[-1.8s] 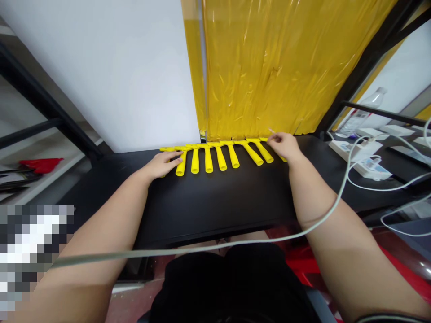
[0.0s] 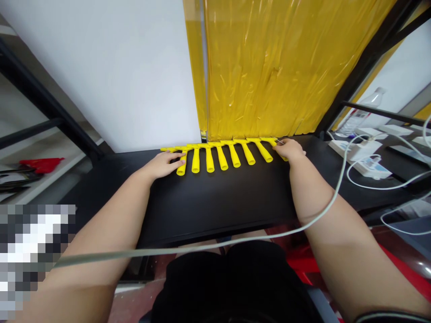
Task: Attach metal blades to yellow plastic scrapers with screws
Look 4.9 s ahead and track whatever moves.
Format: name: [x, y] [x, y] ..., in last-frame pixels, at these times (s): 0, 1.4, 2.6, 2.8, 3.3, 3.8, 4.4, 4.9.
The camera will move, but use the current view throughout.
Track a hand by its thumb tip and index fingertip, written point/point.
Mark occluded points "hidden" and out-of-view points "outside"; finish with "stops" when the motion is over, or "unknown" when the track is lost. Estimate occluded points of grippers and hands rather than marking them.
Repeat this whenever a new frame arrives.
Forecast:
yellow plastic scraper: [166, 151] [164, 154] [161, 155] [161, 155] [157, 162] stops
yellow plastic scraper: [182, 162] [182, 152] [177, 155] stops
yellow plastic scraper: [234, 155] [234, 155] [234, 155] [234, 155] [232, 154] [232, 155] [230, 154] [229, 146]
small screwdriver: [279, 142] [214, 172] [219, 165] [219, 166] [228, 158] [229, 159] [228, 162] [216, 168]
left hand: [185, 162]/[184, 154] [196, 166]/[196, 155] [193, 168]/[191, 156] [193, 169]/[191, 156] [203, 171]/[205, 155] [205, 170]/[208, 159] stops
right hand: [273, 148]/[276, 147] [213, 173]/[206, 165] [219, 168]/[218, 158] [219, 169]/[219, 160] [224, 160]/[229, 154] [230, 161]/[230, 158] [230, 162]/[229, 159] [220, 167]/[216, 159]

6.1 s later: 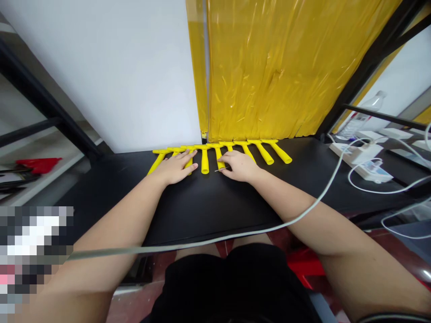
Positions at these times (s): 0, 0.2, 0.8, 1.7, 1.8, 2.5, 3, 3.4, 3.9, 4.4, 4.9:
yellow plastic scraper: [157, 162] [157, 162] [159, 160] [157, 154] [156, 152] [156, 152] [155, 152] [156, 152] [158, 153] [155, 163] [155, 163]
yellow plastic scraper: [175, 154] [174, 154] [173, 154] [169, 163] stops
yellow plastic scraper: [281, 153] [281, 153] [281, 153] [281, 153] [281, 153] [281, 153] [282, 153] [281, 152] [278, 145] [212, 149] [194, 172]
small screwdriver: [219, 170] [219, 170] [219, 170] [219, 170] [219, 170] [220, 168] [288, 141] [284, 145] [285, 141] [266, 139] [239, 138]
metal scraper blade: hidden hidden hidden hidden hidden hidden hidden hidden hidden [189, 142] [210, 143]
left hand: [197, 164]/[195, 152] [193, 162]/[189, 152] [194, 163]/[189, 153] [163, 160]/[158, 153] [165, 160]/[160, 153] [176, 157]/[167, 152] [175, 155]/[168, 152] [174, 154]/[166, 150] [169, 150]/[162, 147] [215, 164]/[215, 160] [204, 161]/[205, 161]
right hand: [221, 169]/[218, 162] [222, 169]/[218, 162] [221, 169]/[218, 162] [221, 169]/[218, 162] [221, 169]/[218, 162] [221, 168]/[218, 160] [279, 150]/[284, 149] [276, 154]/[282, 154] [275, 149]/[281, 150] [228, 162]/[228, 154] [239, 151]/[239, 145]

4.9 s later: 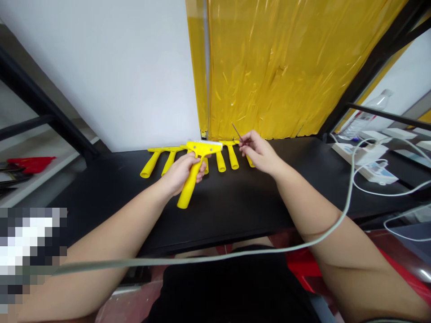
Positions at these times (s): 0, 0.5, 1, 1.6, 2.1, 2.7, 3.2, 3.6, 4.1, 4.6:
yellow plastic scraper: [193, 173] [212, 189] [216, 191] [217, 190] [218, 189] [217, 190] [218, 190] [217, 190] [215, 191] [213, 194]
small screwdriver: [240, 137] [249, 151] [235, 161] [229, 165] [229, 166] stops
metal scraper blade: [210, 143] [231, 186] [234, 192] [235, 192] [236, 192] [237, 192] [237, 193] [237, 193] [237, 195] [238, 197]
left hand: [203, 162]/[204, 162] [219, 194]/[216, 190] [221, 195]/[220, 193] [222, 195]/[220, 195] [222, 195]/[221, 195] [223, 196]/[222, 194] [222, 196]/[222, 195] [222, 196]/[222, 195] [222, 198]/[221, 195] [218, 200]/[222, 195]
right hand: [240, 151]/[240, 145] [243, 150]/[249, 149] [230, 162]/[233, 151] [227, 166]/[229, 151] [223, 159]/[232, 156] [226, 149]/[230, 155] stops

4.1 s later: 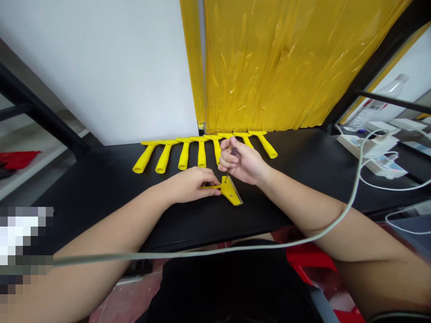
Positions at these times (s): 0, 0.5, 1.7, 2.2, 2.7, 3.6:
small screwdriver: [230, 163] [228, 163] [236, 175] [236, 174] [233, 181] [238, 181]
metal scraper blade: [236, 190] [237, 193] [238, 199] hidden hidden [239, 198]
right hand: [226, 135]/[226, 148] [225, 137]/[226, 146] [237, 169]/[239, 166] [236, 168]/[238, 166] [234, 179]/[234, 174] [242, 177]/[234, 181]

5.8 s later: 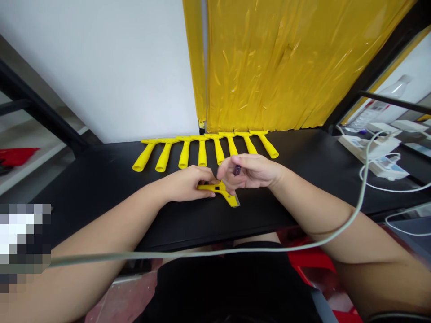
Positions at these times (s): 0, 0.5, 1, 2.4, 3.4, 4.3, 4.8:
small screwdriver: [236, 174] [236, 173] [235, 171] [231, 162] [238, 154] [241, 159] [239, 162]
right hand: [235, 157]/[227, 177] [236, 157]/[229, 174] [236, 158]/[231, 170] [230, 143]/[230, 156] [237, 129]/[237, 150] [228, 172]/[229, 161] [226, 175]/[226, 168]

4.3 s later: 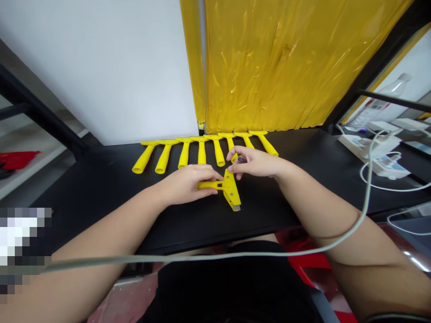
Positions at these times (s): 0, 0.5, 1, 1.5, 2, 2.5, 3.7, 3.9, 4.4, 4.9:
yellow plastic scraper: [209, 185] [209, 182] [209, 174] [194, 184] [185, 176] [184, 180] [203, 193] [207, 195] [226, 195] [259, 185]
small screwdriver: [240, 161] [238, 164] [241, 156] [244, 162] [234, 166] [225, 180] [287, 171] [287, 171] [285, 176] [324, 200]
metal scraper blade: [236, 205] [235, 196] [235, 196] [235, 196] [235, 196] [235, 196] [235, 196] [235, 196] [248, 194] [272, 177]
yellow plastic clamp plate: hidden [228, 194] [228, 194] [228, 194] [228, 194] [228, 194] [228, 194] [228, 194] [243, 193] [271, 184]
left hand: [217, 193]/[224, 183] [217, 188]/[222, 181] [213, 178]/[219, 170] [208, 171]/[210, 168] [196, 160]/[198, 155] [198, 165]/[201, 160] [207, 189]/[215, 194] [211, 190]/[219, 196] [224, 195]/[236, 197] [256, 187]/[262, 189]
right hand: [227, 173]/[229, 163] [226, 177]/[226, 170] [234, 166]/[235, 166] [237, 174]/[236, 172] [229, 172]/[223, 172] [222, 183]/[216, 186] [261, 192]/[253, 177] [269, 177]/[262, 168] [277, 179]/[275, 177] [268, 191]/[266, 178]

